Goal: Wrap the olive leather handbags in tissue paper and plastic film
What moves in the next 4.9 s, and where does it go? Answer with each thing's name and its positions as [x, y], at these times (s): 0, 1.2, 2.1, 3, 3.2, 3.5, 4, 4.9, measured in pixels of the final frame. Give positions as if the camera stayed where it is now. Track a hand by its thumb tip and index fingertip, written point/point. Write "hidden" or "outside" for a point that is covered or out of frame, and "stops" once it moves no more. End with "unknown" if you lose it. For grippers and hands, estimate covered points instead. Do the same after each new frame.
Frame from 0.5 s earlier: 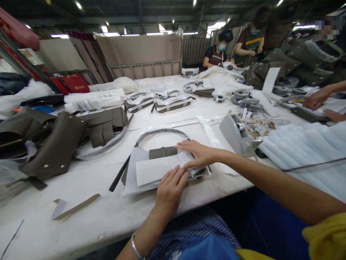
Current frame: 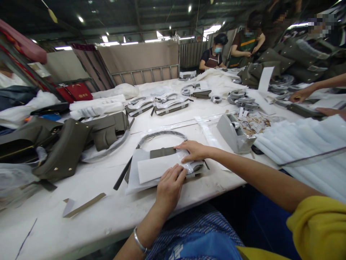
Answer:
olive handbag in white tissue: [162, 165] [164, 158] [161, 149] [159, 151] [159, 150] [157, 141] [158, 141] [176, 149]
clear plastic film strip: [211, 139] [211, 139] [218, 146] [215, 202] [208, 199] [176, 178] [168, 169] [170, 203]
left hand: [181, 179]/[188, 171] [159, 182]/[160, 166] [149, 173]/[147, 160] [149, 172]/[146, 160] [148, 172]/[145, 159] [146, 165]/[137, 151] [146, 164]/[141, 150] [166, 169]/[170, 157]
right hand: [182, 162]/[174, 149] [184, 177]/[187, 175] [224, 148]/[220, 148] [203, 171]/[201, 168] [192, 172]/[194, 157] [158, 172]/[153, 157] [170, 202]/[168, 181] [165, 199]/[163, 178]

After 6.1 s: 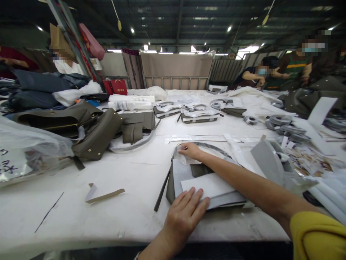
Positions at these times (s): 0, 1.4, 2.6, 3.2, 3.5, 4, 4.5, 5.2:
olive handbag in white tissue: [205, 184] [217, 183] [218, 176] [219, 177] [218, 178] [218, 179] [215, 181] [215, 182]
clear plastic film strip: [183, 162] [190, 196] [203, 203] [190, 205] [182, 211] [178, 209] [188, 221] [186, 225]
left hand: [201, 207]/[209, 200] [199, 208]/[191, 191] [193, 191]/[196, 174] [193, 189]/[196, 171] [192, 191]/[196, 173] [190, 192]/[195, 175] [191, 200]/[198, 185] [185, 196]/[196, 186]
right hand: [179, 152]/[181, 153] [200, 198]/[194, 197] [218, 229]/[214, 226] [196, 218]/[200, 201] [185, 226]/[185, 200] [183, 213]/[180, 213] [202, 229]/[192, 221] [204, 231]/[193, 229]

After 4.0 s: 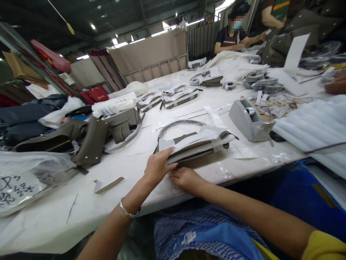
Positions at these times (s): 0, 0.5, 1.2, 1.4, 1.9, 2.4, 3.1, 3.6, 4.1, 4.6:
olive handbag in white tissue: [194, 145] [192, 148] [191, 148] stops
clear plastic film strip: [172, 179] [179, 184] [177, 186] [178, 186] [177, 183] [183, 188] [178, 161] [178, 159] [179, 155] [175, 159]
left hand: [174, 162]/[174, 148] [177, 168]/[177, 155] [170, 167]/[177, 156] [171, 168]/[178, 156] [173, 168]/[177, 159] [172, 168]/[177, 161] [172, 169]/[177, 165] [170, 169]/[175, 161] stops
right hand: [173, 179]/[171, 181] [186, 184]/[177, 181] [186, 185]/[178, 186] [185, 183]/[177, 185] [182, 181]/[176, 183] [191, 192]/[180, 192] [175, 154]/[175, 157] [175, 153]/[177, 154] [188, 141]/[185, 141] [254, 110]/[255, 115]

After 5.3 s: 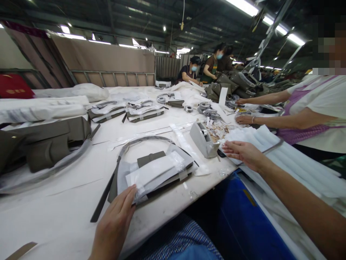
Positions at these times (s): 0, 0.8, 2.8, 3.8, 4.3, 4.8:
olive handbag in white tissue: [156, 172] [155, 171] [148, 175] [145, 177] stops
left hand: [132, 204]/[136, 188] [130, 204]/[136, 188] [128, 205]/[133, 186] [127, 214]/[130, 183] [140, 199]/[131, 181] [142, 199]/[126, 181]
right hand: [224, 143]/[224, 146] [204, 183]/[200, 182] unknown

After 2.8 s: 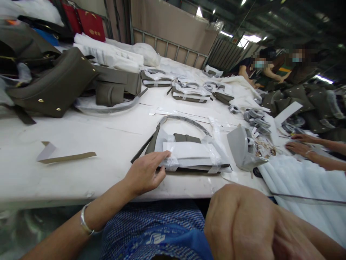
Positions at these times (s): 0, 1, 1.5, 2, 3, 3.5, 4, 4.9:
left hand: [164, 167]/[171, 154] [160, 173]/[171, 150] [171, 168]/[171, 149] [172, 168]/[166, 147] [170, 169]/[165, 142] [171, 166]/[173, 155] [168, 166]/[172, 155] [167, 169]/[173, 155]

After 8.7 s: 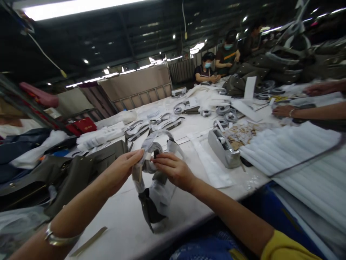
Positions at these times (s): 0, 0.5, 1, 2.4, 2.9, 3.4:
olive handbag in white tissue: [159, 189] [150, 171] [145, 174] [153, 187] [154, 184] [155, 185]
folded brown cardboard strip: [89, 242] [89, 242] hidden [169, 168] [169, 163] [167, 164]
coiled wrapped strap: [151, 157] [139, 147] [134, 158] [146, 153] [149, 149] [152, 147]
left hand: [149, 149]/[155, 155] [141, 135]/[146, 145] [138, 145]/[142, 153] [150, 151]/[155, 150] [152, 151]/[156, 151] [153, 152]/[153, 146]
right hand: [164, 167]/[155, 165] [127, 257]/[114, 252] unknown

